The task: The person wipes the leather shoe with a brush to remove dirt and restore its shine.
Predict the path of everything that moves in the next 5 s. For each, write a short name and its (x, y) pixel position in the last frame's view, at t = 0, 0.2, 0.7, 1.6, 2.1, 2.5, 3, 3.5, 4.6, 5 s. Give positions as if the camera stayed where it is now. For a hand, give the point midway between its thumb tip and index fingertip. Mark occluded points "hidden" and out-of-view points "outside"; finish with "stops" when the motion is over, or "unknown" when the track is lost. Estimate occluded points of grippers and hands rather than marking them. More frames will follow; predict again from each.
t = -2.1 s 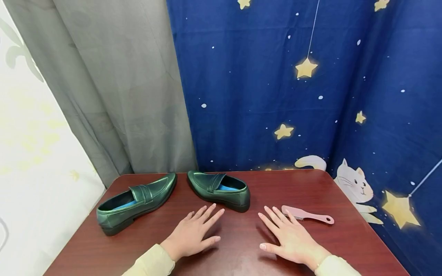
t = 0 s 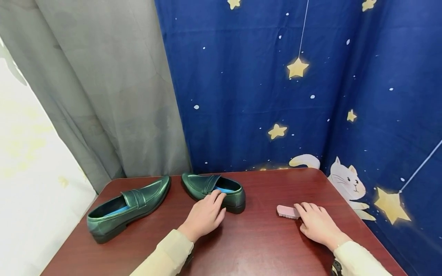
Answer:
dark green leather loafer: (213, 189) (213, 189) (213, 189) (211, 189) (211, 189) (211, 189) (211, 192) (216, 194) (229, 202) (230, 203)
pink shoe brush: (290, 212) (290, 212) (290, 212) (291, 209) (293, 206) (292, 202) (287, 203) (283, 203) (272, 207) (270, 207)
left hand: (221, 202) (224, 200) (232, 196) (235, 194) (233, 200) (230, 204) (231, 207) (230, 213) (213, 220) (208, 217)
right hand: (296, 216) (297, 215) (300, 217) (299, 219) (300, 217) (299, 214) (292, 215) (285, 213) (275, 217) (274, 217)

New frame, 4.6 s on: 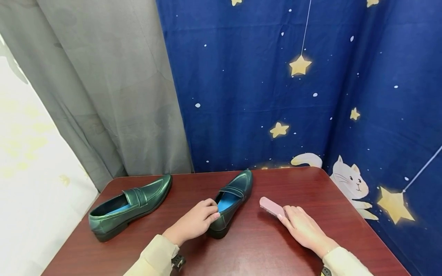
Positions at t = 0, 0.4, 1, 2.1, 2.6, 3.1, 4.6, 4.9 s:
dark green leather loafer: (231, 202) (232, 203) (235, 205) (235, 205) (237, 208) (237, 204) (235, 199) (236, 200)
pink shoe brush: (274, 208) (273, 209) (272, 209) (266, 209) (265, 207) (263, 205) (258, 201) (257, 201)
left hand: (214, 219) (210, 216) (200, 207) (198, 200) (200, 198) (200, 197) (205, 203) (205, 201)
right hand: (276, 216) (275, 216) (273, 218) (267, 218) (266, 216) (264, 214) (259, 211) (258, 211)

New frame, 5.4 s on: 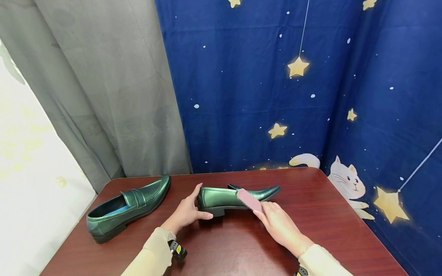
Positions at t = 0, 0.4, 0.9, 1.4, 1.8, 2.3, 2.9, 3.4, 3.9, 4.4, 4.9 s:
dark green leather loafer: (233, 199) (232, 199) (239, 195) (238, 196) (239, 197) (239, 197) (239, 196) (239, 195) (244, 195) (231, 198) (233, 197)
pink shoe brush: (251, 202) (243, 200) (226, 198) (217, 198) (212, 199) (215, 199) (221, 200) (228, 199) (234, 198) (241, 198) (246, 197)
right hand: (252, 211) (244, 211) (228, 209) (220, 209) (215, 210) (219, 210) (224, 211) (230, 210) (237, 210) (245, 210) (249, 209)

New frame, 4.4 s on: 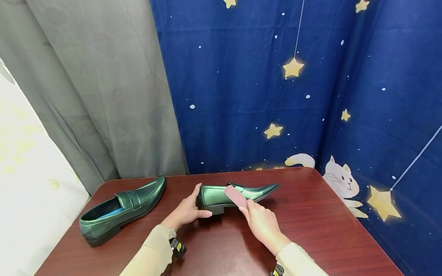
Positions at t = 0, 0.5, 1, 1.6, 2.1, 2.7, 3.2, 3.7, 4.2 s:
pink shoe brush: (238, 199) (242, 198) (249, 196) (261, 193) (270, 192) (278, 188) (281, 186) (283, 185) (279, 186)
right hand: (241, 210) (246, 209) (252, 208) (264, 206) (272, 204) (281, 200) (283, 198) (285, 197) (281, 199)

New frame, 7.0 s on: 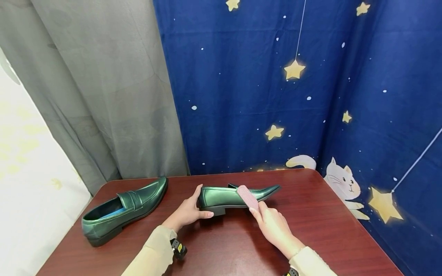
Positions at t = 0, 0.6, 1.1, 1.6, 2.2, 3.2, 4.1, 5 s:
pink shoe brush: (249, 199) (241, 199) (233, 199) (225, 199) (216, 200) (206, 201) (215, 200) (224, 199)
right hand: (251, 212) (243, 213) (236, 213) (227, 211) (218, 212) (208, 213) (217, 212) (227, 213)

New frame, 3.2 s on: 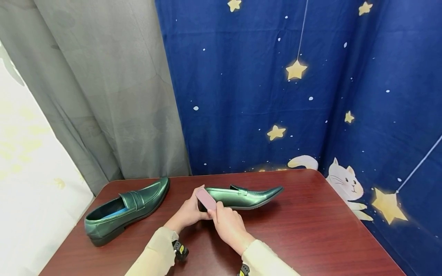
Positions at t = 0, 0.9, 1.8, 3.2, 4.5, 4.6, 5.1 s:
pink shoe brush: (208, 201) (217, 200) (226, 200) (242, 201) (255, 200) (256, 200) (263, 198)
right hand: (210, 213) (219, 213) (229, 214) (245, 214) (259, 213) (260, 214) (267, 212)

